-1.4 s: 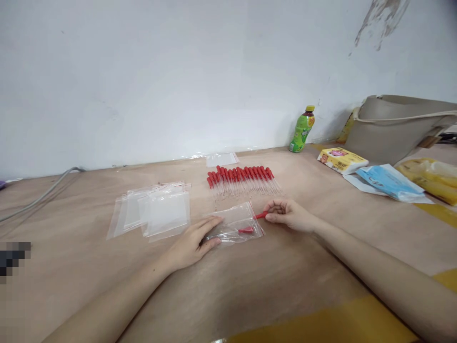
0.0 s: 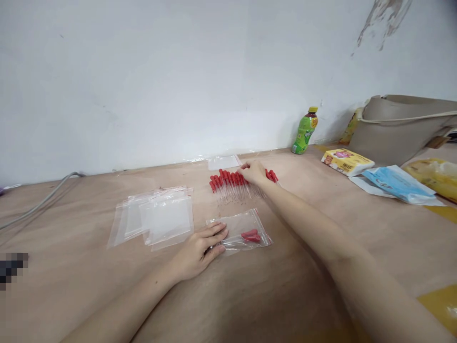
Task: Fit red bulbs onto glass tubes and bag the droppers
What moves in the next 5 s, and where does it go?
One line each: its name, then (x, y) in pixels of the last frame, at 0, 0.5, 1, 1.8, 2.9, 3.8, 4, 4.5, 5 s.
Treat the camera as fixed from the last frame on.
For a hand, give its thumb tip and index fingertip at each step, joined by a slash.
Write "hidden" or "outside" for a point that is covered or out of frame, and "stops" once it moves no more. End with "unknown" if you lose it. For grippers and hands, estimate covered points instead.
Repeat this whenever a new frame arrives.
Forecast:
glass dropper with red bulb: (248, 174) (277, 196) (255, 222) (242, 230) (242, 230) hidden hidden hidden hidden
glass dropper with red bulb: (278, 182) (278, 182) (278, 182) (279, 182) (271, 201) (240, 225) stops
left hand: (224, 247)/(232, 231) (224, 246)/(232, 230) (223, 247)/(228, 221) (223, 246)/(231, 229) (224, 247)/(232, 229) (224, 247)/(230, 224) stops
right hand: (240, 170)/(240, 171) (280, 178)/(284, 182) (266, 216)/(268, 214) (272, 175)/(277, 175) (277, 186)/(281, 186) (252, 221)/(253, 223) (263, 202)/(263, 203) (273, 176)/(279, 180) (273, 177)/(279, 181)

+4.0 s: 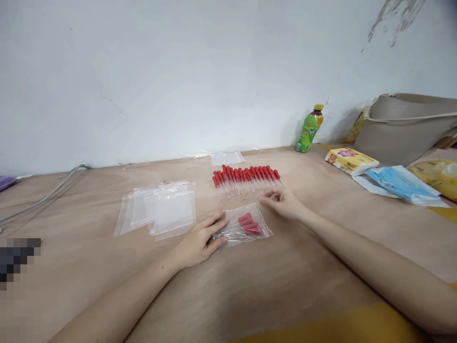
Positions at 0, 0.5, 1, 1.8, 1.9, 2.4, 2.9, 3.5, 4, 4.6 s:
clear zip bag: (241, 224) (241, 224) (241, 224) (241, 224) (241, 224) (240, 223) (240, 223) (240, 225) (241, 225) (225, 234)
glass dropper with red bulb: (281, 179) (281, 179) (283, 181) (276, 194) (276, 195) (260, 204) (253, 214) (243, 215) (240, 216) hidden
left hand: (225, 239)/(231, 220) (225, 239)/(231, 219) (225, 239)/(231, 219) (224, 239)/(230, 220) (224, 238)/(231, 220) (224, 237)/(229, 214) (224, 238)/(228, 210) (224, 238)/(230, 214) (226, 239)/(233, 219) (219, 233)/(228, 221)
right hand: (264, 198)/(264, 199) (275, 173)/(281, 178) (275, 175)/(281, 178) (275, 186)/(280, 181) (278, 187)/(284, 183) (266, 195)/(271, 195) (261, 217)/(259, 211) (253, 212)/(250, 216) (254, 209)/(250, 213) (254, 232)/(242, 232)

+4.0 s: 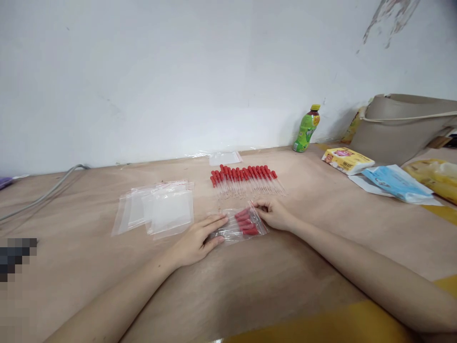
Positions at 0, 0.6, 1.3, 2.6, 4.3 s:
clear zip bag: (238, 224) (222, 233) (189, 210) (185, 195) (185, 195)
clear zip bag: (172, 212) (172, 212) hidden (228, 245) (229, 228)
left hand: (223, 238)/(231, 219) (217, 232)/(225, 221) (189, 218)/(202, 203) (203, 255)/(223, 237) (214, 245)/(222, 224)
right hand: (251, 208)/(247, 212) (251, 231)/(239, 231) (252, 233)/(245, 232) (256, 219)/(246, 213) (274, 178)/(280, 182)

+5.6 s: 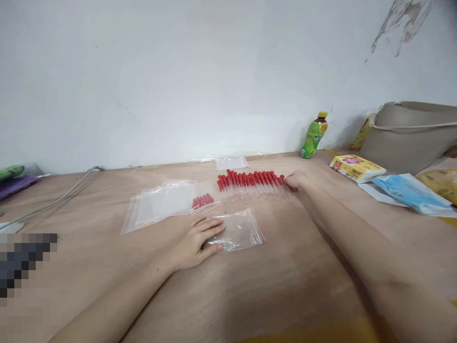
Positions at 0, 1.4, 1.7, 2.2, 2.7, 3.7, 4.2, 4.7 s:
glass dropper with red bulb: hidden (248, 229) (245, 235) (246, 239) stops
glass dropper with red bulb: hidden hidden hidden hidden (282, 187) (286, 183) (279, 201) (260, 226)
left hand: (220, 247)/(228, 227) (224, 248)/(232, 224) (226, 248)/(232, 230) (224, 246)/(225, 240) (223, 245)/(235, 235) unknown

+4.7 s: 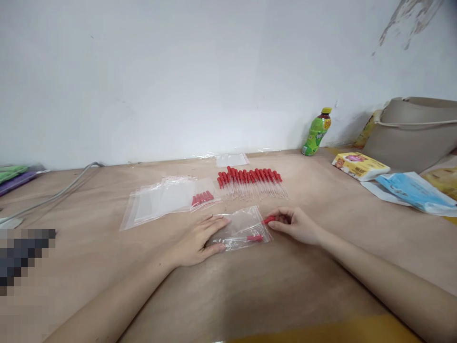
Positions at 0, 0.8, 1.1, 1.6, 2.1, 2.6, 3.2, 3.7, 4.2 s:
glass dropper with red bulb: (260, 224) (243, 233) stops
glass dropper with red bulb: hidden (281, 183) (281, 183) (283, 182) (294, 174) (270, 204) (244, 226) (240, 225) (240, 225)
right hand: (268, 226)/(265, 222) (270, 208)/(268, 208) (281, 178)/(285, 180) (278, 176)/(282, 178) (293, 166)/(290, 168) (274, 201)/(279, 197) (261, 223)/(254, 222) (277, 176)/(280, 179) unknown

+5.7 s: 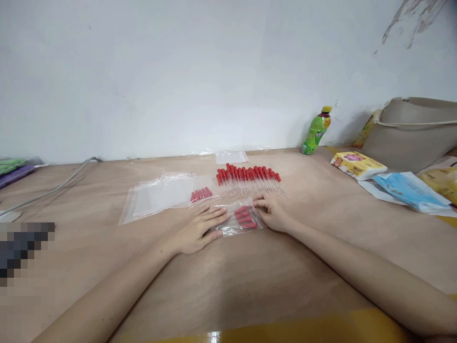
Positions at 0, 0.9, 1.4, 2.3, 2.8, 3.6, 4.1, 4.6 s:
glass dropper with red bulb: (281, 183) (283, 179) (271, 191) (249, 207) (236, 212) stops
right hand: (254, 209)/(250, 210) (279, 173)/(279, 175) (273, 186)/(282, 185) (257, 208)/(257, 205) (248, 203)/(249, 212) (240, 215)/(241, 210) (260, 198)/(263, 208) unknown

